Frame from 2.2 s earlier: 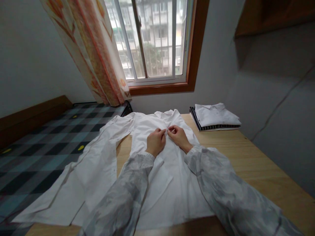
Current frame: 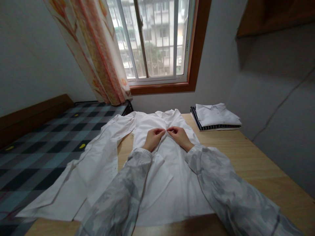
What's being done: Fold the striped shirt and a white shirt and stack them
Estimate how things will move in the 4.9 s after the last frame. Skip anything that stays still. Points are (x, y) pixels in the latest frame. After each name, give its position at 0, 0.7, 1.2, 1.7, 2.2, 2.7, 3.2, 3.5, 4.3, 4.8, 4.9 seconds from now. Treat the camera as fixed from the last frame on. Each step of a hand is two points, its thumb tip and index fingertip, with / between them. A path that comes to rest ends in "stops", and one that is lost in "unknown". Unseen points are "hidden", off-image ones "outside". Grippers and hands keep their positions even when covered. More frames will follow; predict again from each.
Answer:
white button-up shirt: (170, 163) (170, 163) (170, 163) (170, 163) (171, 163) (170, 150) stops
left hand: (167, 131)/(166, 131) (167, 131)/(167, 134) (167, 132)/(166, 134) (166, 133)/(165, 133) (164, 144)/(160, 140) (158, 136)/(157, 136) (164, 130)/(160, 133) (163, 134)/(164, 129) (168, 135)/(167, 135) stops
right hand: (167, 132)/(167, 131) (167, 133)/(166, 133) (166, 133)/(166, 133) (167, 131)/(167, 133) (182, 145)/(181, 139) (182, 133)/(182, 134) (171, 129)/(173, 131) (171, 134)/(174, 134) (172, 134)/(174, 134) (170, 132)/(171, 133) (170, 132)/(171, 132)

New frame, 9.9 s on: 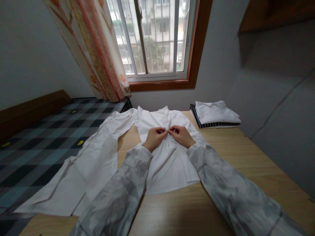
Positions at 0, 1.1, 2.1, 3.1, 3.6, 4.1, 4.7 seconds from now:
left hand: (169, 132)/(167, 132) (168, 131)/(167, 132) (168, 129)/(167, 131) (169, 148)/(166, 146) (167, 130)/(165, 131) (170, 134)/(169, 135) (172, 134)/(169, 136)
right hand: (168, 131)/(168, 132) (168, 131)/(168, 133) (169, 129)/(168, 132) (182, 137)/(185, 137) (172, 126)/(173, 128) (171, 131)/(175, 130) (171, 128)/(172, 131)

